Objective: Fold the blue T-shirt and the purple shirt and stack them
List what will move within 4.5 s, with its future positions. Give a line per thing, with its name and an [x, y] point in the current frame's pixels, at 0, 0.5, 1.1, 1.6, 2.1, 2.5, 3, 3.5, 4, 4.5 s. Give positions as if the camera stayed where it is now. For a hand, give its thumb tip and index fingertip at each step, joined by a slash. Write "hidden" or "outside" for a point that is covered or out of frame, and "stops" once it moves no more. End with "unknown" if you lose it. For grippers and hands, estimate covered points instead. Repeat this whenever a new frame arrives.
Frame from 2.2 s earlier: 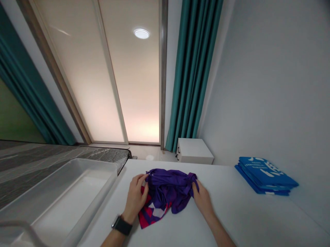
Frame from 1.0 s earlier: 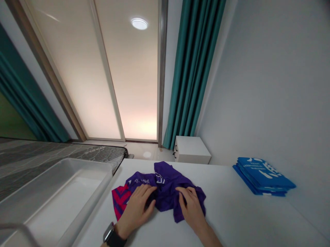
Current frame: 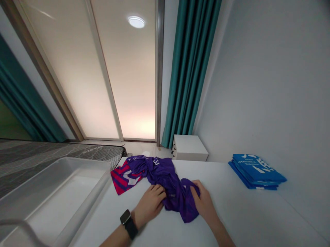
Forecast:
purple shirt with pink stripes: [164, 180] [156, 183] [158, 190] [169, 193] [170, 194] [167, 198] [164, 201] [167, 206] [164, 203] [159, 201]
left hand: [163, 205]/[169, 200] [141, 184]/[147, 180] [151, 209]/[157, 210] [142, 183]/[141, 180] [145, 196]/[149, 186] [149, 187]/[149, 178] [150, 188]/[149, 174] [149, 178]/[148, 181] [135, 169]/[136, 169] unknown
right hand: [191, 187]/[188, 187] [197, 184]/[192, 176] [185, 201]/[175, 193] [180, 207]/[173, 195] [188, 201]/[177, 189] [187, 199]/[184, 189] [182, 186]/[182, 174] [190, 182]/[187, 182] [184, 171]/[181, 171] [174, 163]/[173, 162]

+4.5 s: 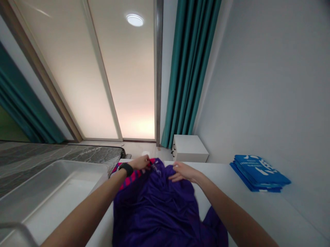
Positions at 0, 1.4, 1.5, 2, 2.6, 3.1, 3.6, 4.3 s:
purple shirt with pink stripes: [159, 206] [172, 189] [172, 189] [172, 180] [171, 201] [174, 192] [182, 197] [175, 200]
right hand: [174, 165]/[173, 165] [206, 201]/[203, 202] [204, 199]/[199, 197] [181, 193]/[184, 179] [184, 225]/[183, 204] [180, 208]/[179, 190] [194, 211]/[193, 193] [183, 220]/[181, 200]

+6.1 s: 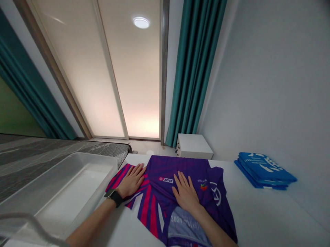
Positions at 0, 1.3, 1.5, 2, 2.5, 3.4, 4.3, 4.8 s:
purple shirt with pink stripes: [175, 192] [175, 188] [174, 188] [173, 185] [172, 191] [173, 191] [174, 200] [176, 196]
left hand: [144, 178]/[147, 168] [173, 187]/[174, 175] [173, 187]/[174, 175] [166, 183]/[168, 173] [160, 222]/[166, 198] [183, 216]/[189, 198] [198, 219]/[203, 204] [211, 192]/[214, 190]
right hand: [173, 188]/[175, 175] [210, 194]/[212, 182] [196, 190]/[195, 179] [190, 185]/[188, 176] [186, 214]/[188, 195] [194, 203]/[193, 187] [211, 208]/[205, 193] [229, 207]/[226, 195]

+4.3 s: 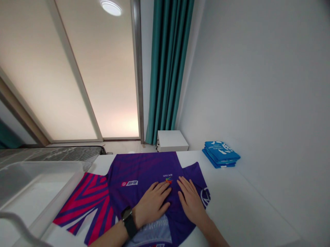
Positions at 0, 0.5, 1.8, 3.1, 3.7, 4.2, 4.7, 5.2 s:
purple shirt with pink stripes: [147, 193] [150, 190] [149, 189] [152, 188] [154, 189] [149, 178] [149, 181] [151, 176]
left hand: [169, 204]/[173, 190] [181, 179]/[184, 177] [183, 182]/[185, 173] [186, 184]/[186, 173] [159, 165]/[160, 158] [141, 164]/[141, 157] [112, 170]/[110, 166] [113, 162]/[117, 162]
right hand: [180, 192]/[176, 181] [195, 189]/[194, 179] [194, 180]/[193, 169] [201, 179]/[199, 169] [185, 168]/[186, 167] [190, 170]/[191, 172] [183, 164]/[176, 160] [187, 160]/[180, 157]

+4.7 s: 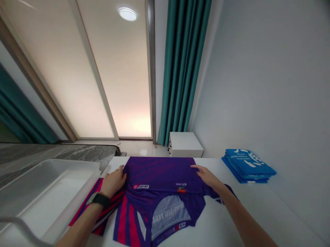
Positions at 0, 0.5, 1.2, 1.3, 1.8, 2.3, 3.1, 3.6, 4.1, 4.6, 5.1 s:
purple shirt with pink stripes: [161, 189] [164, 183] [163, 191] [162, 189] [162, 188] [163, 186] [163, 204] [162, 201] [163, 199] [162, 196] [159, 194]
left hand: [125, 173]/[123, 168] [126, 165]/[129, 165] [141, 172]/[141, 163] [142, 169]/[141, 161] [147, 186]/[152, 178] [147, 189]/[151, 177] [147, 214]/[153, 196] [199, 213]/[201, 195] [204, 218]/[204, 198] stops
right hand: [199, 174]/[191, 168] [204, 168]/[195, 165] [184, 172]/[186, 165] [182, 169]/[185, 162] [177, 187]/[173, 180] [176, 195]/[173, 180] [184, 212]/[183, 193] [205, 205]/[206, 190] [215, 201]/[212, 188] [226, 206]/[224, 192] [240, 211]/[240, 199]

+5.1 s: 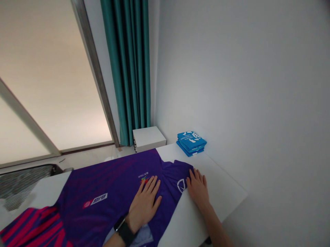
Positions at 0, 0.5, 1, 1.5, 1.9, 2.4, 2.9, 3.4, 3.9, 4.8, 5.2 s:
left hand: [160, 197]/[162, 181] [162, 199]/[163, 183] [153, 191]/[153, 197] [139, 187]/[141, 186] [137, 178]/[139, 181] [128, 176]/[130, 174] [141, 161]/[140, 163] [139, 162]/[141, 159] [139, 162]/[141, 159] [147, 171]/[151, 161] [140, 179]/[142, 167]
right hand: [188, 179]/[189, 170] [162, 167]/[159, 159] [165, 172]/[159, 168] [169, 196]/[168, 188] [174, 194]/[168, 184] [166, 185]/[161, 185] [156, 164]/[152, 162] [158, 160]/[157, 159] [158, 161]/[155, 156] [149, 171]/[151, 160] [150, 172]/[151, 161]

